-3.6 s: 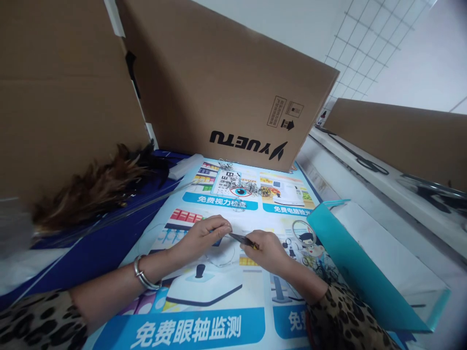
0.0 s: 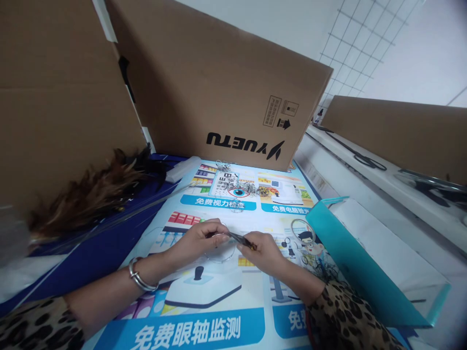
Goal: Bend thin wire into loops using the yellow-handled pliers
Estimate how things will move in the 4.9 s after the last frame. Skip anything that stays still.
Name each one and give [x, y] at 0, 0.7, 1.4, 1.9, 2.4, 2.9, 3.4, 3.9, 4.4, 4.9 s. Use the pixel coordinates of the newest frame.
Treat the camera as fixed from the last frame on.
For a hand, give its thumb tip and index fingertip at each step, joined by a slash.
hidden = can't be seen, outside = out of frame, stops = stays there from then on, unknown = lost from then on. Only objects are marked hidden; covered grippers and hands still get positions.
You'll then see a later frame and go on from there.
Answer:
thin looped wire frame: [221, 248] [219, 249] [218, 247] [218, 251] [217, 253] [219, 248] [219, 247] [216, 247] [215, 249] [209, 262]
left hand: [228, 236]/[229, 239] [228, 238]/[225, 240] [227, 236]/[225, 241] [226, 242]/[222, 247] [226, 242]/[225, 247] [228, 239]/[225, 243] [227, 234]/[227, 238] [226, 239]/[225, 240] [226, 242]/[223, 243] [223, 254]/[222, 254]
right hand: [241, 246]/[250, 253] [240, 247]/[248, 254] [244, 246]/[248, 248] [245, 247]/[248, 249] [245, 247]/[249, 249] [242, 248]/[250, 252] [241, 248]/[251, 254] [240, 248]/[249, 254] [241, 250]/[246, 254] [242, 254]/[238, 250]

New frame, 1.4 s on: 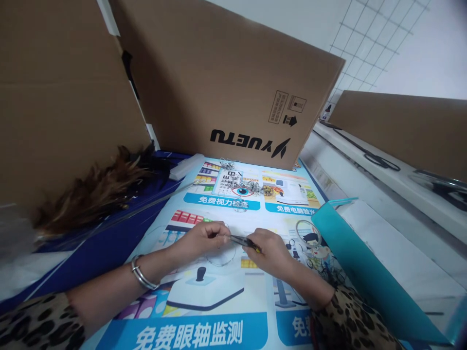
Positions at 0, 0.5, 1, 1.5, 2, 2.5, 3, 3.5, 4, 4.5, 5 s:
yellow-handled pliers: [252, 245] [251, 246] [251, 247] [252, 245] [253, 246] [251, 247] [250, 248] [248, 253] stops
thin looped wire frame: [220, 249] [220, 253] [220, 255] [222, 250] [222, 248] [219, 249] [217, 251] [211, 264] stops
left hand: [230, 238]/[228, 242] [229, 243]/[225, 249] [229, 244]/[228, 248] [231, 240]/[228, 245] [230, 236]/[230, 240] [229, 241]/[228, 242] [229, 244]/[226, 245] [226, 257]/[224, 256] [226, 258]/[224, 257] stops
right hand: [247, 248]/[251, 251] [248, 249]/[252, 251] [248, 250]/[253, 251] [245, 250]/[254, 254] [244, 250]/[254, 257] [244, 251]/[252, 257] [244, 252]/[249, 256] [245, 257]/[241, 252] [246, 257]/[240, 252] [245, 259]/[237, 251] [244, 260]/[239, 256]

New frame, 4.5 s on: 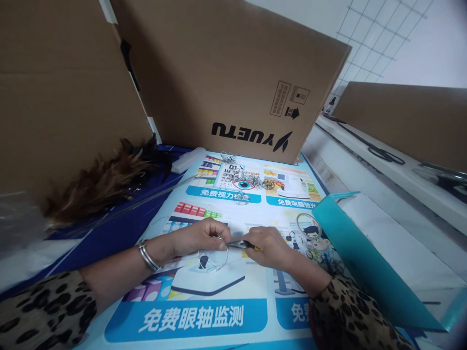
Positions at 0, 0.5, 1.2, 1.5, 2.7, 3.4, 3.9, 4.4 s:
yellow-handled pliers: [249, 245] [248, 247] [250, 241] [256, 233] [257, 231] [250, 239] [247, 239] [253, 228]
thin looped wire frame: [212, 254] [212, 254] [213, 251] [216, 241] [224, 243] [219, 255] [223, 251] [223, 250]
left hand: [226, 248]/[225, 248] [226, 250]/[225, 250] [227, 242]/[226, 241] [228, 225]/[226, 229] [227, 213]/[230, 225] [231, 226]/[227, 243] [227, 227]/[225, 229] [212, 234]/[219, 236]
right hand: [246, 249]/[238, 241] [244, 250]/[240, 246] [243, 246]/[242, 242] [246, 235]/[251, 241] [245, 235]/[246, 237] [240, 244]/[238, 244] [240, 243]/[246, 243] [248, 231]/[250, 219]

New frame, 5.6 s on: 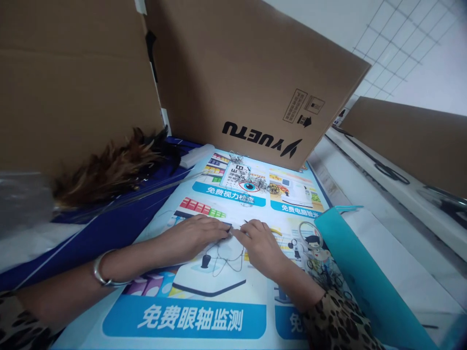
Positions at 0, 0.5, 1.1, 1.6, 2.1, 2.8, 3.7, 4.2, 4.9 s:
thin looped wire frame: [229, 249] [231, 248] [232, 248] [232, 249] [232, 251] [235, 251] [234, 251] [240, 250] [239, 242]
left hand: [216, 240]/[231, 238] [212, 243]/[231, 245] [212, 245]/[233, 241] [212, 245]/[232, 241] [212, 244]/[228, 238] [224, 258]/[236, 238] [221, 256]/[236, 238] [234, 271]/[248, 257] [239, 272]/[250, 269]
right hand: [245, 239]/[233, 232] [244, 239]/[234, 230] [244, 242]/[242, 241] [247, 243]/[245, 246] [246, 249]/[248, 243] [248, 260]/[242, 241] [252, 249]/[244, 243] [253, 249]/[248, 244] [250, 243]/[250, 246]

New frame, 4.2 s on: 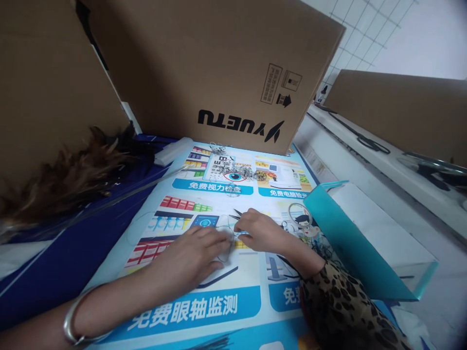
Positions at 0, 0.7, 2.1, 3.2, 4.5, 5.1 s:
thin looped wire frame: [228, 239] [227, 232] [219, 239] stops
left hand: [222, 259]/[236, 244] [228, 260]/[239, 255] [195, 273]/[215, 257] [192, 246]/[208, 234] [200, 227]/[216, 223] [198, 225]/[215, 227]
right hand: [241, 236]/[236, 232] [238, 231]/[240, 234] [230, 247]/[236, 240] [239, 236]/[235, 227] [241, 223]/[227, 222] [234, 223]/[221, 222]

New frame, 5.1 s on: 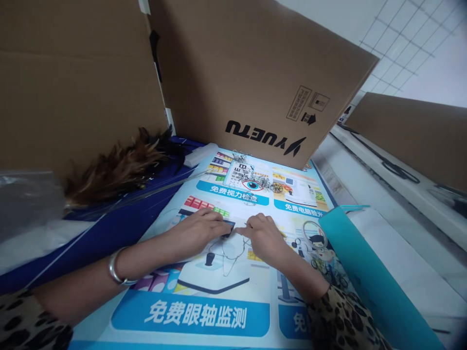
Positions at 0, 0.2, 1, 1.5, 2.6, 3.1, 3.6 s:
thin looped wire frame: [233, 246] [233, 246] [233, 249] [231, 252] [229, 258] stops
left hand: [217, 230]/[232, 234] [219, 231]/[231, 236] [217, 252]/[225, 240] [214, 255]/[221, 244] [214, 260]/[228, 268] [210, 265]/[228, 269] [212, 274]/[229, 277]
right hand: [250, 233]/[237, 230] [251, 234]/[238, 232] [249, 256]/[250, 241] [248, 259]/[254, 251] [251, 259]/[241, 263] [251, 261]/[238, 262] [253, 265]/[240, 270]

